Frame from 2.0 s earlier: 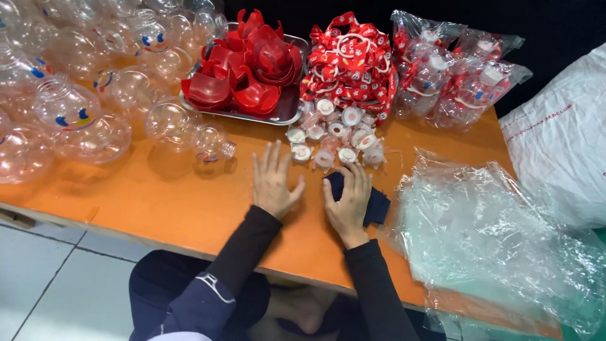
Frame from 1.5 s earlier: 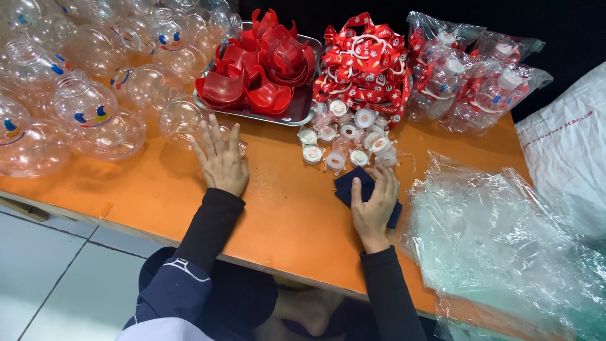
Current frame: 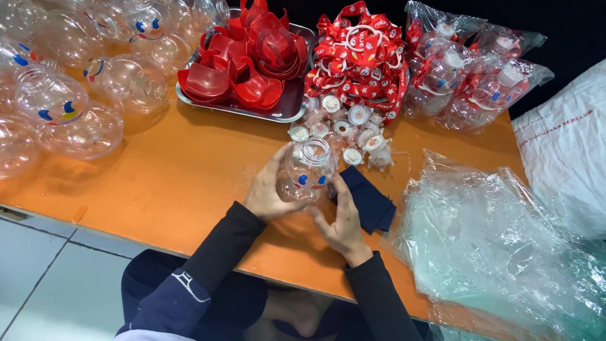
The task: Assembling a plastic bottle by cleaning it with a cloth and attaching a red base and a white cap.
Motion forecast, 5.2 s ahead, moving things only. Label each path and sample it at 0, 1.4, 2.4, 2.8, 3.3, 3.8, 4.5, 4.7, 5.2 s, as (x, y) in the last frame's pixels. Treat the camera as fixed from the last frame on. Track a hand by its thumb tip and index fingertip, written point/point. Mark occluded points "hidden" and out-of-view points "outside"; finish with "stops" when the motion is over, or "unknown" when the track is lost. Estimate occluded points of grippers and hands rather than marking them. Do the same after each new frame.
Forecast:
clear snowman-shaped plastic bottle: (305, 174) (300, 170) (288, 162) stops
navy blue cloth: (365, 200) (378, 168) (354, 192) (343, 227) (336, 222) (340, 211) (347, 207) (363, 204) (365, 204)
left hand: (312, 203)/(290, 142) (307, 196)/(283, 142) (326, 235)/(334, 226) (328, 236)/(337, 224) (328, 205)/(337, 197) (322, 202)/(333, 195) (333, 196)/(339, 193) (337, 202)/(342, 196) (334, 196)/(338, 195)
right hand: (311, 209)/(330, 175) (380, 172)/(384, 156) (365, 197)/(385, 170) (374, 216)/(350, 202) (344, 227)/(342, 205) (352, 210)/(360, 187) (368, 206)/(363, 196) (402, 199)/(384, 189) (388, 205)/(381, 192)

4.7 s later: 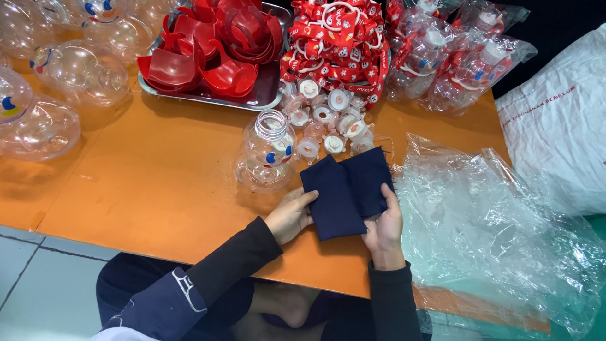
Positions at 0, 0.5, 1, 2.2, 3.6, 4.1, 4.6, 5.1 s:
clear snowman-shaped plastic bottle: (265, 152) (265, 152) (265, 152) (265, 152) (265, 152) (287, 183) (282, 177) (281, 180)
navy blue cloth: (347, 192) (349, 192) (338, 197) (333, 216) (359, 190) (316, 204) (297, 208) (315, 190)
left hand: (320, 191)/(325, 184) (316, 186)/(321, 184) (320, 187)/(323, 184) (322, 207)/(330, 200) (270, 173)/(224, 118) (288, 201)/(282, 162) (282, 185)/(281, 160) (281, 186)/(280, 165)
right hand: (386, 185)/(367, 175) (371, 192)/(365, 179) (366, 206)/(359, 184) (347, 203)/(351, 196) (359, 188)/(356, 175) (312, 213)/(312, 185) (286, 226)/(285, 194) (315, 195)/(305, 173)

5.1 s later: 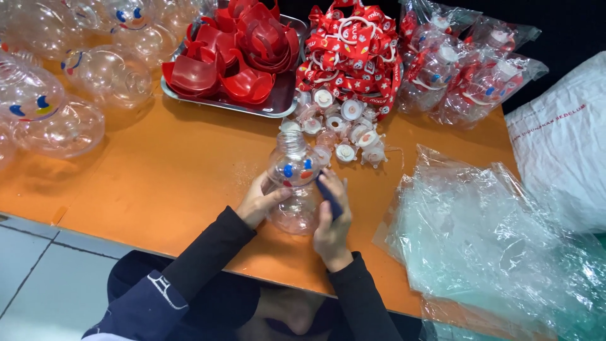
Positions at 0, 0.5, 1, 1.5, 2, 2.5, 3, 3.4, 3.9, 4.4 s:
navy blue cloth: (329, 195) (337, 193) (338, 190) (337, 194) (337, 196) (328, 205) (327, 205) (320, 211) (335, 200) (335, 196)
left hand: (295, 190)/(295, 170) (290, 185)/(294, 174) (290, 182)/(294, 171) (296, 176)/(298, 172) (300, 184)/(302, 171) (300, 184)/(301, 172) (302, 182)/(303, 173) (302, 186)/(303, 173) (302, 182)/(303, 172) (287, 164)/(298, 159)
right hand: (329, 200)/(319, 178) (340, 203)/(328, 177) (338, 200)/(330, 174) (337, 202)/(330, 174) (337, 202)/(328, 178) (329, 212)/(317, 184) (328, 215)/(322, 186) (321, 223)/(314, 192) (334, 208)/(328, 181) (331, 209)/(333, 178)

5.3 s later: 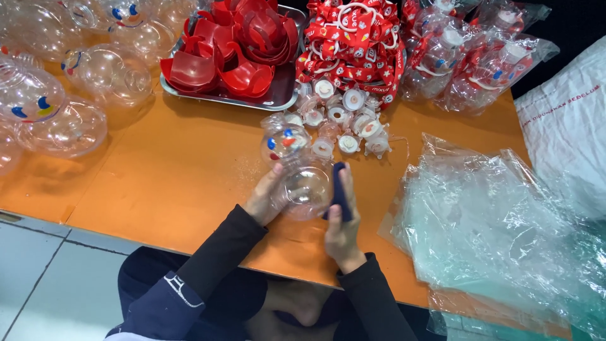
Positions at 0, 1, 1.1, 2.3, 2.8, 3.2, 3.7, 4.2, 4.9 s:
clear snowman-shaped plastic bottle: (297, 170) (304, 183) (306, 182) (305, 181) (304, 174) (321, 177) (315, 172) stops
navy blue cloth: (339, 191) (318, 212) (332, 207) (314, 215) (315, 209) (356, 193) (310, 209) (327, 200) (301, 209)
left hand: (281, 162)/(303, 153) (306, 191)/(308, 178) (309, 192)/(309, 180) (309, 189)/(309, 176) (304, 183)/(304, 173) (307, 186)/(309, 164) (302, 179)/(302, 149) (303, 180)/(302, 149) (299, 176)/(303, 150)
right hand: (335, 207)/(337, 175) (317, 227)/(313, 193) (332, 218)/(325, 186) (311, 229)/(308, 195) (310, 223)/(311, 190) (353, 204)/(350, 174) (300, 225)/(300, 194) (318, 211)/(322, 180) (293, 221)/(291, 195)

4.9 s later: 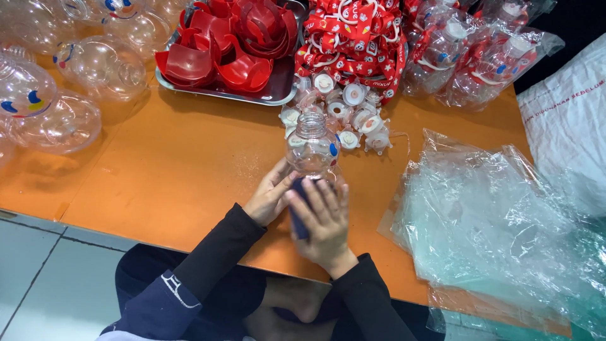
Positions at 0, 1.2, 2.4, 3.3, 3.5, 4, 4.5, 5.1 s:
clear snowman-shaped plastic bottle: (312, 166) (312, 167) (301, 161) (306, 171) (305, 171) (294, 156) (297, 157) (299, 159)
navy blue cloth: (301, 207) (340, 197) (339, 189) (353, 184) (342, 185) (333, 189) (325, 194) (333, 190)
left hand: (299, 172)/(303, 146) (296, 168)/(313, 163) (298, 172)/(302, 151) (311, 194)/(304, 153) (305, 192)/(307, 154) (301, 175)/(302, 152) (296, 170)/(310, 156) (290, 167)/(317, 157)
right hand: (292, 218)/(290, 192) (324, 209)/(330, 184) (333, 202)/(347, 170) (357, 193)/(360, 165) (355, 189)/(336, 171) (322, 207)/(339, 176) (308, 210)/(315, 185) (318, 204)/(329, 179)

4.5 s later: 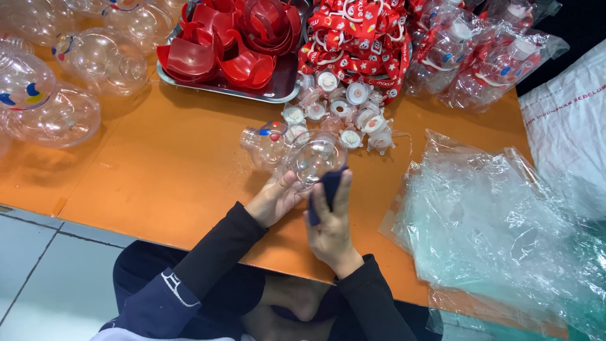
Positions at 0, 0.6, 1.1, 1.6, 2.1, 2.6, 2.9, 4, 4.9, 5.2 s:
clear snowman-shaped plastic bottle: (297, 156) (299, 158) (277, 147) (306, 170) (308, 168) (313, 177) (312, 173) (313, 187) (320, 187) (320, 191)
navy blue cloth: (325, 194) (333, 190) (307, 192) (352, 190) (335, 191) (357, 181) (321, 204) (336, 159) (306, 175) (335, 149)
left hand: (296, 170)/(310, 155) (290, 166)/(317, 156) (266, 153)/(299, 141) (308, 195)/(309, 153) (314, 203)/(307, 154) (305, 204)/(307, 163) (306, 199)/(310, 159) (302, 203)/(317, 172) (310, 202)/(323, 180) (320, 200)/(328, 175)
right hand: (308, 210)/(315, 185) (317, 204)/(330, 179) (302, 206)/(315, 173) (350, 206)/(362, 172) (333, 213)/(330, 178) (360, 194)/(352, 163) (319, 228)/(309, 192) (336, 176)/(330, 142) (301, 197)/(293, 173) (339, 166)/(331, 137)

